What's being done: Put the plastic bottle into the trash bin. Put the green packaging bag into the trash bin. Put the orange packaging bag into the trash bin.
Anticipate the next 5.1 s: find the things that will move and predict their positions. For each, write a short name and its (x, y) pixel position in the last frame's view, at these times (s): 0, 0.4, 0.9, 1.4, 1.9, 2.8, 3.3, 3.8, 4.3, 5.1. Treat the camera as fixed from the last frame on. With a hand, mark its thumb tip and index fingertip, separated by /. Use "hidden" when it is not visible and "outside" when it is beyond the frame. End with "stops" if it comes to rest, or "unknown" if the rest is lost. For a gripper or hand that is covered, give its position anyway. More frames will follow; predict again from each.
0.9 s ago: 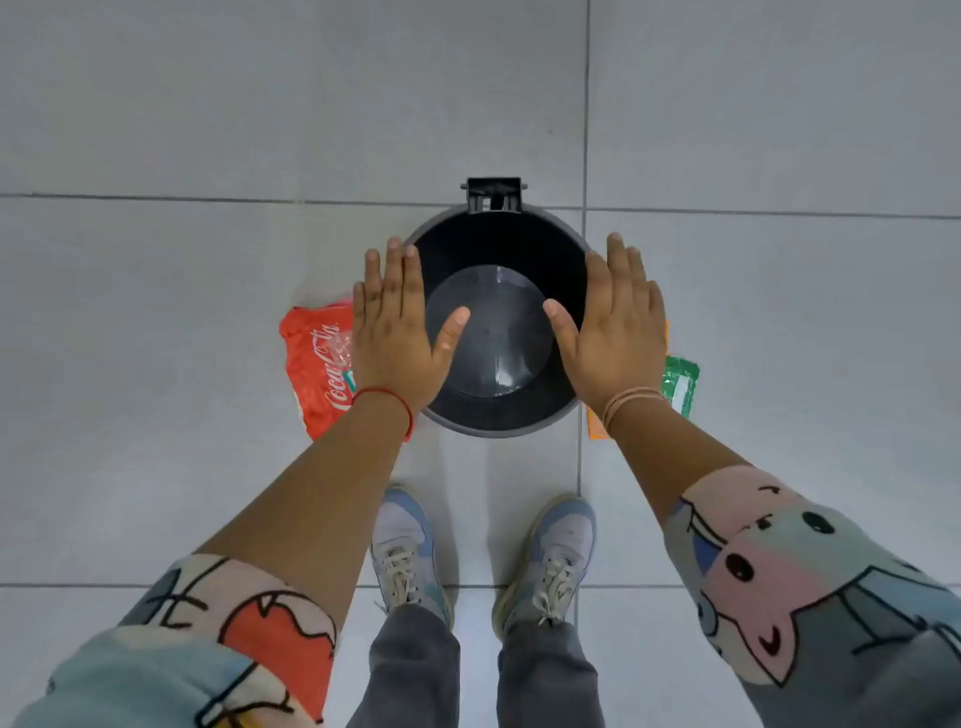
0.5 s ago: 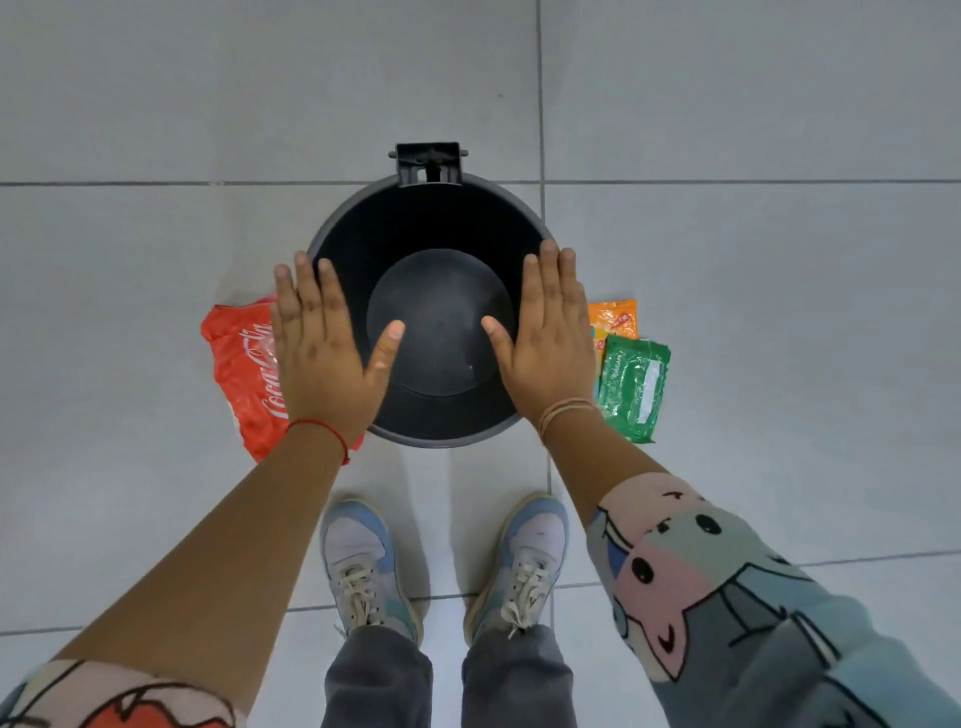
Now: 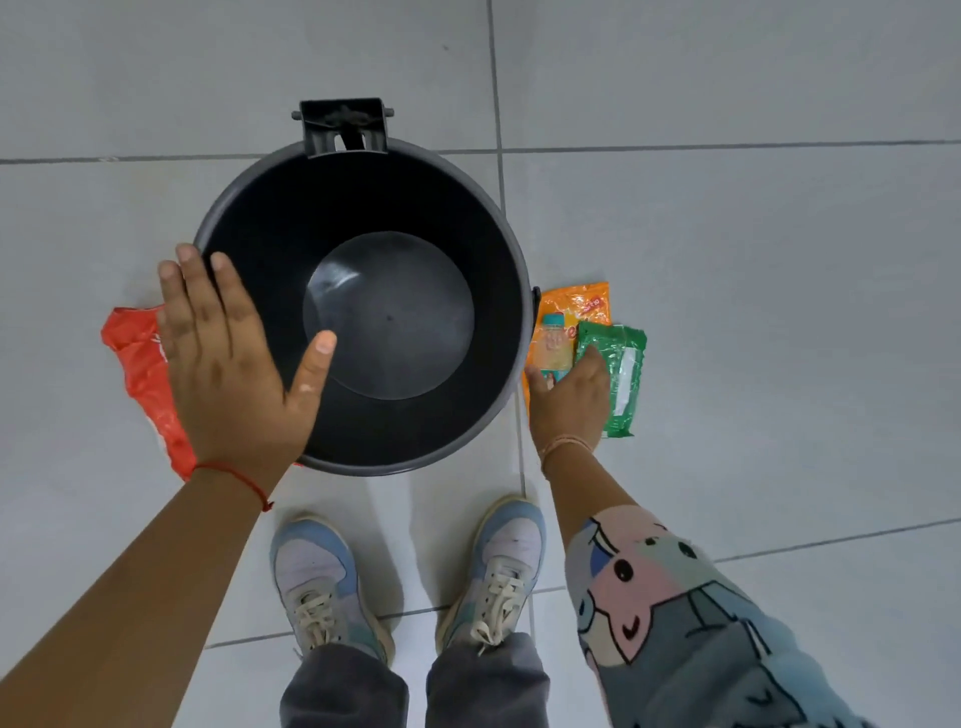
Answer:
clear plastic bottle with teal cap: (554, 351) (561, 342) (394, 321) (403, 339) (410, 352) stops
green packaging bag: (617, 375) (617, 375) (617, 375) (617, 375) (617, 375) (539, 203) (381, 277) (342, 285) stops
orange snack bag: (572, 318) (572, 318) (572, 318) (572, 318) (572, 318) (572, 318) (572, 318) (572, 318) (575, 363) (431, 316)
left hand: (324, 317)/(217, 252) (317, 321)/(222, 256) (312, 322)/(233, 258) (329, 301)/(240, 231) (342, 306)/(246, 240) (297, 300)/(241, 239) (292, 309)/(238, 244) (294, 310)/(240, 243) (293, 311)/(237, 244) (285, 311)/(236, 246)
right hand: (534, 361)/(594, 344) (558, 360)/(586, 342) (368, 304)/(417, 260) (369, 273)/(408, 218) (556, 371)/(570, 344) (551, 284)/(564, 225) (370, 298)/(411, 255) (553, 346)/(593, 326) (543, 379)/(560, 344) (404, 346)/(407, 339)

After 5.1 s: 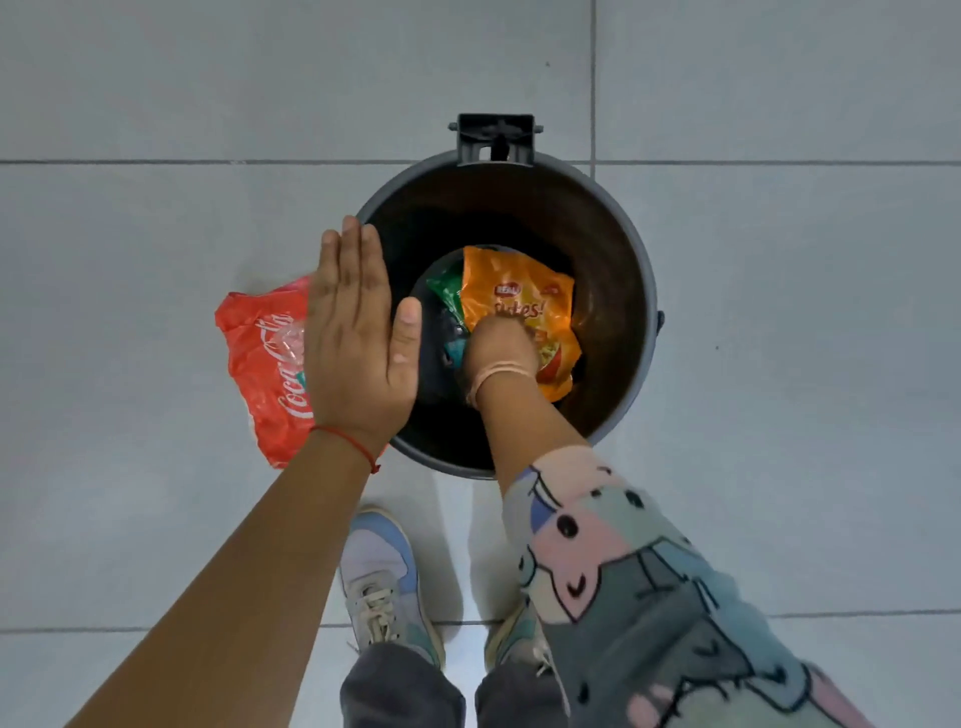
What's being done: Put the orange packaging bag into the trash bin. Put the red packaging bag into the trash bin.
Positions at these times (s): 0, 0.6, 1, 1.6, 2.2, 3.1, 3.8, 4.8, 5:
orange snack bag: (520, 315) (499, 335) stops
clear plastic bottle with teal cap: (299, 371) (299, 371) (299, 371) (287, 352) (475, 304) (513, 288) (513, 288) hidden hidden
red Coca-Cola packaging bag: (273, 371) (273, 371) (273, 371) (273, 371) (273, 371) (314, 362) (217, 348) (458, 316) (460, 313)
left hand: (402, 289)/(360, 229) (418, 291)/(369, 231) (290, 335)/(234, 315) (334, 368)/(257, 318) (512, 341)/(485, 269) (342, 391)/(227, 377) (241, 414)/(188, 395) (436, 335)/(413, 329) (458, 337)/(408, 327)
right hand: (489, 344)/(489, 339) (541, 292)/(600, 214) (543, 288)/(609, 212) (560, 279)/(620, 212) (606, 281)/(617, 218) (587, 279)/(613, 214) (606, 281)/(623, 222) (598, 265)/(612, 212) (595, 265)/(610, 213)

